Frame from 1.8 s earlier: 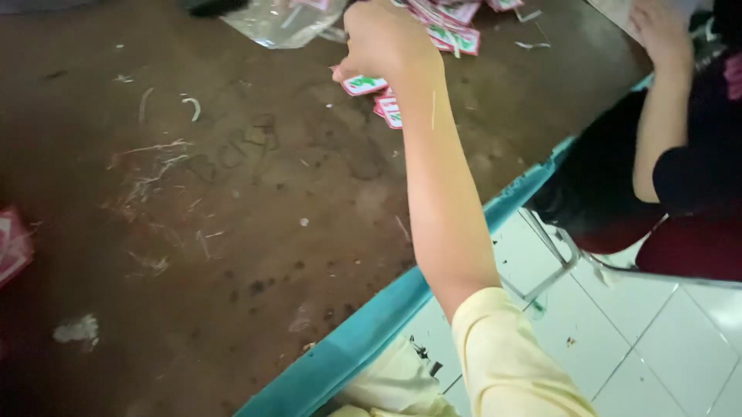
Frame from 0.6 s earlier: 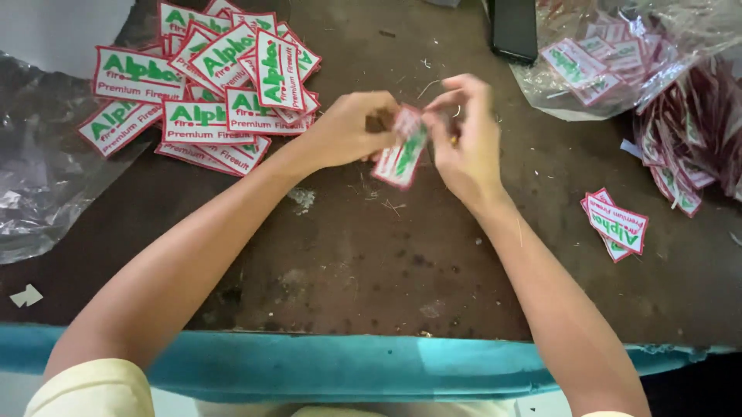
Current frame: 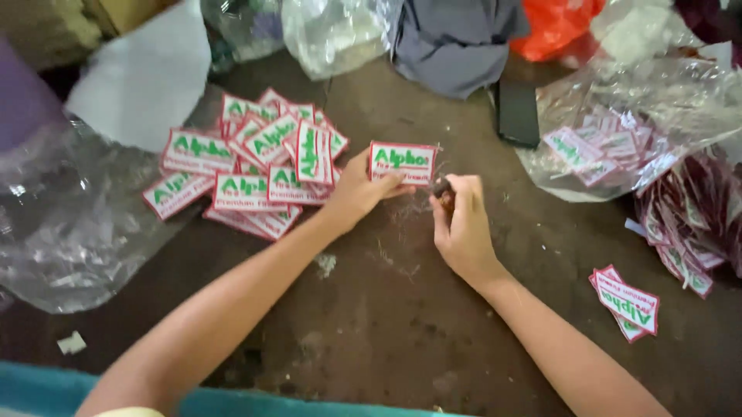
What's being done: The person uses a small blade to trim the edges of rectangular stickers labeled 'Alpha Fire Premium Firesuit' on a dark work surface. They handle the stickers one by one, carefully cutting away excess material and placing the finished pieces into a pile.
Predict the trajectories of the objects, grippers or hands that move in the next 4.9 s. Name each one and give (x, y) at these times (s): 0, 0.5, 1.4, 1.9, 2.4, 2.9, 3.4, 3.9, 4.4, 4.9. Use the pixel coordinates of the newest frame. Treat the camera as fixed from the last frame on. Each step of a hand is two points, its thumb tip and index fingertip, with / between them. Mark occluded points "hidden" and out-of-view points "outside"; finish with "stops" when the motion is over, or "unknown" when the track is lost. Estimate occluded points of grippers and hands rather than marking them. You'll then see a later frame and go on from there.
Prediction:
white Alpha patch with red border: (402, 163) (395, 155) (414, 161) (415, 158) (418, 161) (417, 178) (420, 161) stops
metal thread snips with yellow handle: (444, 191) (431, 174) (421, 175) (419, 175) (417, 178) (423, 177) (418, 181) (414, 182) (419, 183) (427, 178)
left hand: (407, 176)/(398, 162) (394, 163)/(398, 164) (394, 167)/(404, 164) (399, 173)/(403, 170) (398, 172)/(403, 157) (400, 179)/(404, 172) (391, 167)/(397, 161) (395, 166)/(401, 158) (401, 177)/(401, 162) (398, 172)/(396, 159)
right hand: (435, 197)/(444, 179) (420, 186)/(433, 159) (421, 185)/(433, 169) (415, 186)/(428, 174) (412, 189)/(426, 177) (423, 185)/(431, 178) (415, 191)/(423, 184) (413, 193)/(420, 186) (419, 194)/(426, 189) (427, 190)/(430, 184)

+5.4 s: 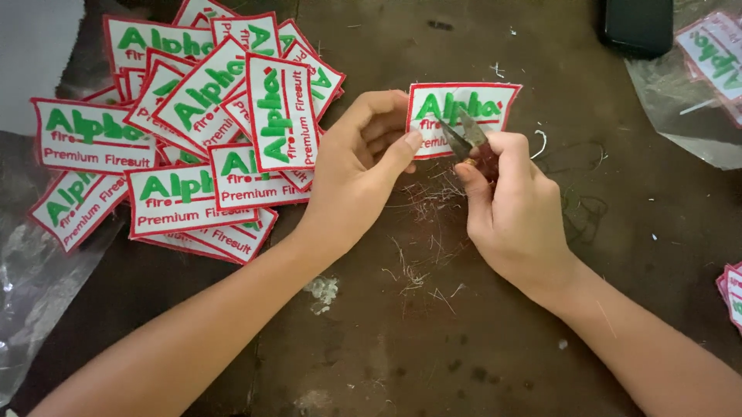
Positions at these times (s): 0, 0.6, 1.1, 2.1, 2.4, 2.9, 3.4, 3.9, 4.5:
white Alpha patch with red border: (461, 118) (430, 138) (436, 149) (432, 145) (446, 135) (466, 104) (469, 107) (473, 127) (446, 102)
metal thread snips with yellow handle: (474, 146) (474, 143) (477, 141) (472, 145) (474, 145) (460, 151) (466, 148) (478, 152) (504, 137)
left hand: (417, 136)/(415, 110) (389, 133)/(392, 119) (428, 144)/(408, 122) (420, 132)/(404, 110) (407, 122)/(425, 115) (436, 155)/(439, 125) (410, 126)/(435, 132) (412, 138)/(431, 135) (390, 112)/(405, 102)
right hand: (467, 167)/(482, 151) (468, 165)/(483, 147) (481, 162)/(486, 152) (476, 167)/(478, 156) (467, 164)/(487, 145) (461, 165)/(476, 154) (466, 162)/(482, 155) (463, 170)/(489, 147) (493, 149)/(517, 140)

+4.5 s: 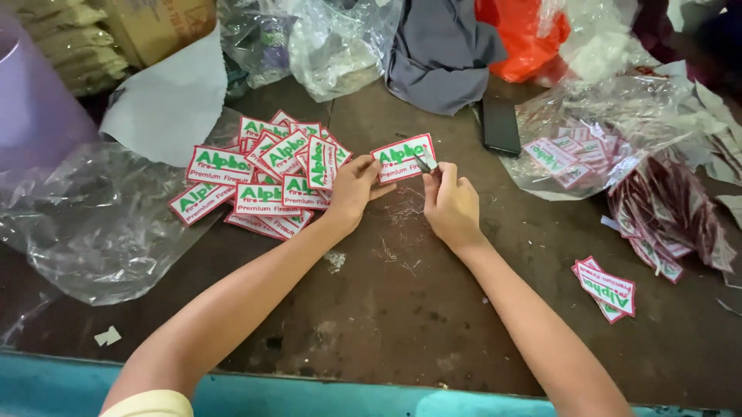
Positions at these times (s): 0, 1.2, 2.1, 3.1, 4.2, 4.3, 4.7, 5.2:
white Alpha patch with red border: (405, 159) (420, 178) (419, 174) (420, 168) (422, 172) stops
metal thread snips with yellow handle: (431, 170) (418, 188) (418, 186) (418, 185) (419, 189) (420, 188) (418, 188) (431, 182)
left hand: (378, 161)/(385, 160) (396, 170)/(403, 173) (393, 168)/(401, 170) stops
right hand: (426, 175)/(438, 172) (414, 196)/(422, 191) (417, 194)/(423, 191) (418, 193)/(423, 189) (411, 197)/(422, 193) (412, 195)/(424, 191) (411, 197)/(424, 193) (424, 187)/(432, 189)

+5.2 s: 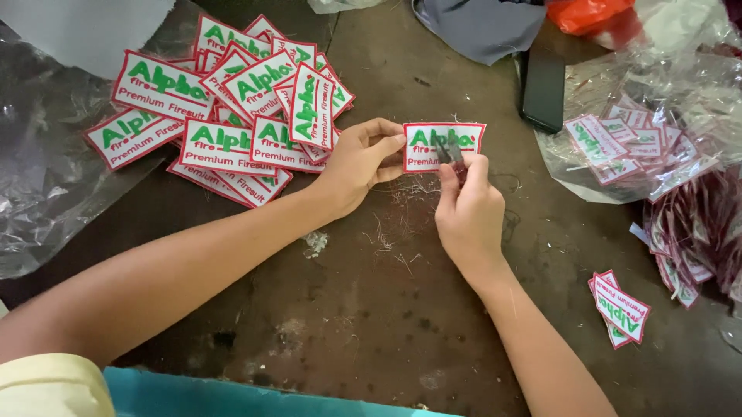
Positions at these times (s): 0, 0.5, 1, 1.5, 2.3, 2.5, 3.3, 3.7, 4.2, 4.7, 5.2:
white Alpha patch with red border: (443, 147) (446, 160) (439, 166) (458, 157) (442, 162) (444, 166) (446, 151) (448, 148) (448, 148) (446, 146) (441, 140)
metal thread snips with yellow handle: (454, 161) (481, 170) (483, 175) (503, 171) (450, 174) (450, 172) (461, 163) (452, 167) (469, 162) (450, 166) (456, 165)
left hand: (405, 136)/(410, 133) (415, 143)/(420, 141) (433, 175)/(423, 155) (405, 128)/(421, 153) (424, 162)/(424, 150) (427, 164)/(430, 149) (417, 156)/(427, 142) (417, 160)/(429, 143) (424, 162)/(431, 145) (425, 160)/(433, 144) (422, 159)/(425, 136)
right hand: (445, 166)/(454, 169) (454, 160)/(468, 158) (457, 162)/(463, 178) (478, 156)/(477, 161) (437, 175)/(455, 180) (438, 176)/(451, 179) (450, 169)/(467, 173) (440, 175)/(459, 174) (456, 167)/(464, 175) (440, 171)/(452, 174) (442, 171)/(459, 169)

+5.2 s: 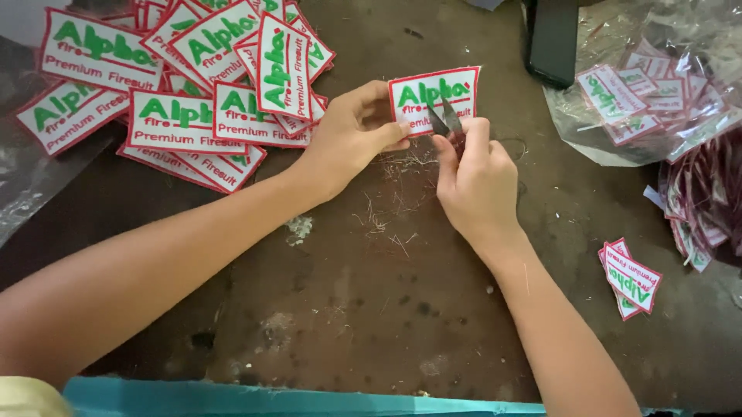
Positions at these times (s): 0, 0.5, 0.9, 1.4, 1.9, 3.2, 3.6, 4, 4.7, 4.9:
white Alpha patch with red border: (434, 101) (450, 113) (453, 121) (452, 124) (451, 125) (447, 114) (450, 126) (449, 116) (438, 129) (423, 123)
metal thread snips with yellow handle: (452, 130) (446, 136) (447, 137) (445, 129) (446, 129) (453, 134) (442, 134) (495, 137) (490, 139) (504, 137)
left hand: (412, 125)/(416, 97) (412, 127)/(419, 100) (411, 131)/(422, 109) (414, 136)/(428, 118) (413, 133)/(425, 120) (406, 120)/(415, 105) (411, 128)/(421, 115) (406, 121)/(418, 107) (415, 130)/(427, 114) (414, 127)/(422, 110)
right hand: (436, 138)/(456, 135) (427, 145)/(455, 139) (431, 146)/(457, 136) (434, 144)/(454, 134) (440, 140)/(456, 134) (439, 141)/(457, 139) (434, 148)/(452, 144) (465, 120)/(470, 118) (458, 123)/(458, 136) (479, 118)/(472, 120)

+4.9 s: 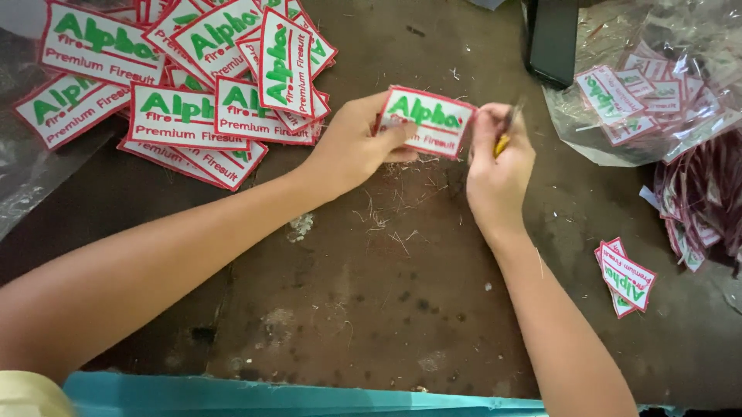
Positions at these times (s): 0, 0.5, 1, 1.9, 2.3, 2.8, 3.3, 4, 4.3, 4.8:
white Alpha patch with red border: (425, 120) (418, 96) (429, 103) (420, 101) (423, 103) (415, 91) (414, 94) (414, 93) (409, 90) (421, 110)
metal thread snips with yellow handle: (506, 136) (453, 127) (471, 111) (438, 133) (435, 133) (449, 131) (441, 131) (436, 129) (478, 120) (494, 145)
left hand: (417, 124)/(425, 107) (399, 101)/(411, 87) (410, 108)/(423, 97) (402, 103)/(414, 95) (408, 105)/(416, 98) (397, 93)/(409, 91) (415, 115)/(419, 106) (404, 102)/(413, 104) (403, 107)/(408, 111) (422, 135)/(423, 127)
right hand: (482, 116)/(475, 118) (443, 138)/(466, 127) (468, 124)/(477, 123) (427, 147)/(455, 142) (425, 147)/(452, 146) (435, 143)/(463, 142) (431, 144)/(456, 144) (438, 145)/(449, 149) (467, 128)/(474, 126) (456, 131)/(447, 139)

